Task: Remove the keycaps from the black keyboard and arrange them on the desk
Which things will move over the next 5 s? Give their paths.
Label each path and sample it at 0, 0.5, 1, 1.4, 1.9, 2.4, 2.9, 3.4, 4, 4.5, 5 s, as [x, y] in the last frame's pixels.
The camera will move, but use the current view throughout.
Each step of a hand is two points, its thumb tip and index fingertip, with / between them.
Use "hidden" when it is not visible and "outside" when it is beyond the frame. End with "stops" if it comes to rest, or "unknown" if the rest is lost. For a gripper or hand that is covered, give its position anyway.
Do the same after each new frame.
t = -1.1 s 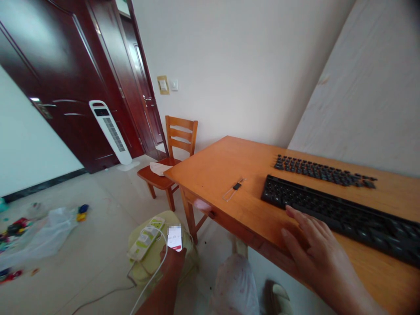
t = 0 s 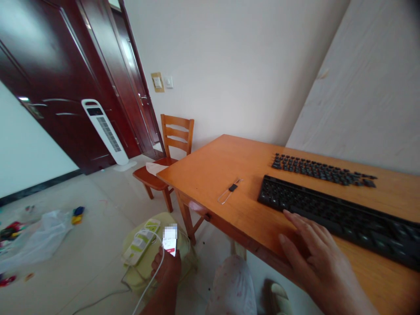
smartphone: [169, 240] [169, 239] [169, 240] [166, 252] stops
wire keycap puller with black handle: [232, 188] [232, 188] [232, 188] [232, 188] [232, 188] hidden hidden hidden [320, 195] [365, 219] [397, 219]
left hand: [176, 250]/[165, 251] [176, 249]/[165, 250] [178, 246]/[164, 247] [198, 241]/[194, 238] [246, 234]/[244, 225] [246, 184]/[238, 177] [241, 187]/[239, 184] [242, 188]/[240, 184] [316, 198]/[317, 195] [365, 213]/[357, 202] [390, 190]/[380, 188]
right hand: [285, 241]/[286, 216] [285, 240]/[286, 215] [285, 240]/[286, 215] [287, 239]/[286, 216] [320, 243]/[314, 231] [319, 239]/[313, 235] [321, 240]/[314, 236] [321, 240]/[313, 234] [323, 247]/[311, 234] [349, 238]/[335, 244] [391, 235]/[366, 232]

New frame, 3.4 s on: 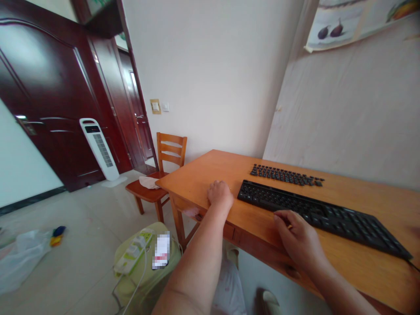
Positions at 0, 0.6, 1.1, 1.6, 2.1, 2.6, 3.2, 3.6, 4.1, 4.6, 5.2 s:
wire keycap puller with black handle: hidden [270, 186] [291, 196] [304, 193] [322, 165] [318, 166] [354, 170] [352, 172] [360, 171] [350, 170] [329, 188]
left hand: [226, 190]/[225, 187] [271, 189]/[272, 188] [295, 194]/[292, 189] [302, 178]/[301, 179] [304, 164]/[299, 163] [303, 173]/[297, 175] [304, 190]/[298, 187] [312, 206]/[297, 187] [296, 223]/[294, 188] [293, 215]/[290, 185] [292, 215]/[290, 186]
right hand: [277, 218]/[275, 217] [276, 221]/[272, 216] [289, 212]/[285, 219] [307, 205]/[299, 207] [338, 170]/[333, 167] [311, 170]/[307, 169] [345, 170]/[339, 176] [342, 171]/[339, 177] [349, 170]/[345, 176] [340, 172]/[336, 175] [322, 198]/[319, 196]

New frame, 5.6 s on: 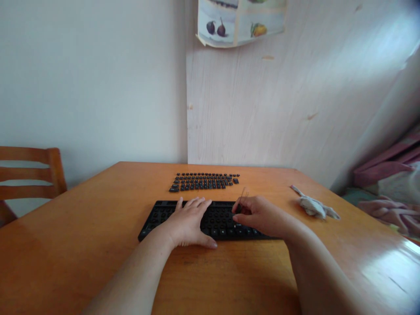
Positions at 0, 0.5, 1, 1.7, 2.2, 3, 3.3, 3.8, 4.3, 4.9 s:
wire keycap puller with black handle: [239, 207] [237, 211] [240, 207] [243, 205] [244, 204] [242, 200] [242, 202] [254, 195] [238, 207] [251, 182]
wide black keycap: hidden hidden hidden hidden hidden [224, 212] [223, 208] [219, 201] [219, 204] [238, 184]
left hand: [216, 249]/[212, 201] [216, 249]/[212, 202] [218, 249]/[212, 202] [219, 247]/[211, 203] [218, 244]/[210, 203] [227, 214]/[227, 207] [223, 211]/[225, 210] [217, 203]/[217, 199] [218, 206]/[218, 200] [159, 176]/[157, 177]
right hand: [237, 220]/[234, 217] [235, 223]/[233, 220] [235, 216]/[235, 217] [236, 210]/[237, 213] [240, 206]/[241, 211] [236, 204]/[235, 206] [232, 206]/[233, 207] [248, 193]/[241, 195] [229, 209]/[227, 207] [245, 188]/[245, 188]

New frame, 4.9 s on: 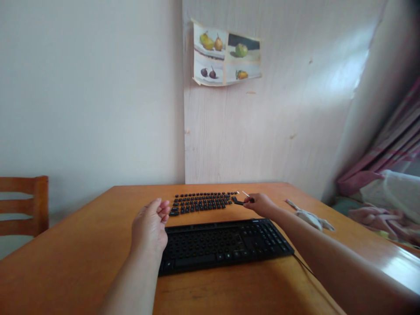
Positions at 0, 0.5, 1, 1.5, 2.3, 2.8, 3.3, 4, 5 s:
wire keycap puller with black handle: [250, 199] [241, 201] [240, 202] [241, 202] [258, 189] [244, 212] [246, 207] [251, 202] [246, 205]
left hand: [163, 200]/[161, 202] [158, 202]/[155, 203] [159, 202]/[158, 203] [161, 202]/[159, 203] [159, 202]/[157, 203] [154, 203]/[152, 205] [156, 203]/[153, 205] [159, 207]/[169, 216] [153, 206]/[165, 215]
right hand: [245, 206]/[245, 206] [236, 207]/[237, 206] [235, 208]/[236, 206] [237, 208]/[236, 207] [250, 183]/[248, 188] [244, 199]/[237, 209] [248, 197]/[241, 203] [245, 199]/[245, 202] [240, 200]/[239, 203]

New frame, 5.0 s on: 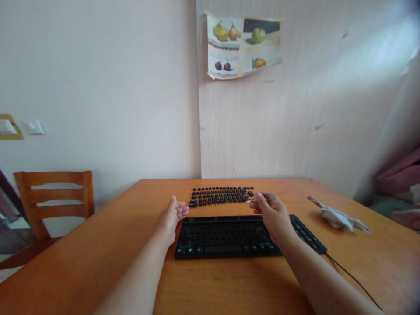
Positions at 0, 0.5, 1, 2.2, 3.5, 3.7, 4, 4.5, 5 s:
wire keycap puller with black handle: [264, 199] [245, 207] [206, 223] [189, 234] [199, 224] [206, 217] [218, 208] [216, 210] [217, 206]
small black keycap: hidden hidden hidden hidden [185, 242] [193, 229] [203, 213] [204, 211] [200, 208]
left hand: [174, 197]/[185, 205] [177, 196]/[188, 206] [177, 196]/[188, 206] [181, 196]/[190, 207] [183, 198]/[192, 208] [188, 197]/[193, 207] [199, 202]/[202, 209] [202, 211]/[201, 210] [198, 207]/[198, 207]
right hand: [258, 193]/[256, 196] [239, 206]/[240, 206] [198, 227]/[200, 228] [185, 243]/[186, 242] [190, 228]/[193, 228] [197, 221]/[200, 220] [208, 209]/[212, 207] [208, 210]/[209, 209] [211, 206]/[209, 202]

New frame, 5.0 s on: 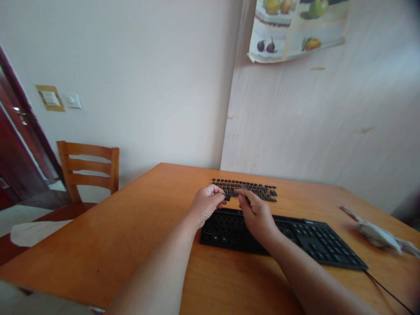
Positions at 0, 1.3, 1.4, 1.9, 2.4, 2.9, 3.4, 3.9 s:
wire keycap puller with black handle: [246, 199] [223, 194] [221, 194] [220, 195] [221, 191] [237, 192] [230, 218] [228, 221]
small black keycap: [227, 198] [216, 199] [214, 199] [216, 200] hidden hidden hidden hidden
left hand: [225, 197]/[224, 196] [199, 183]/[199, 187] [199, 183]/[199, 187] [199, 183]/[199, 186] [199, 183]/[200, 186] [203, 184]/[203, 188] [213, 188]/[212, 193] [215, 190]/[214, 196]
right hand: [240, 198]/[236, 193] [220, 199]/[219, 199] [218, 199]/[218, 200] [217, 200]/[217, 201] [217, 194]/[217, 196] [233, 182]/[228, 192] [222, 222]/[222, 221] [221, 229]/[220, 229]

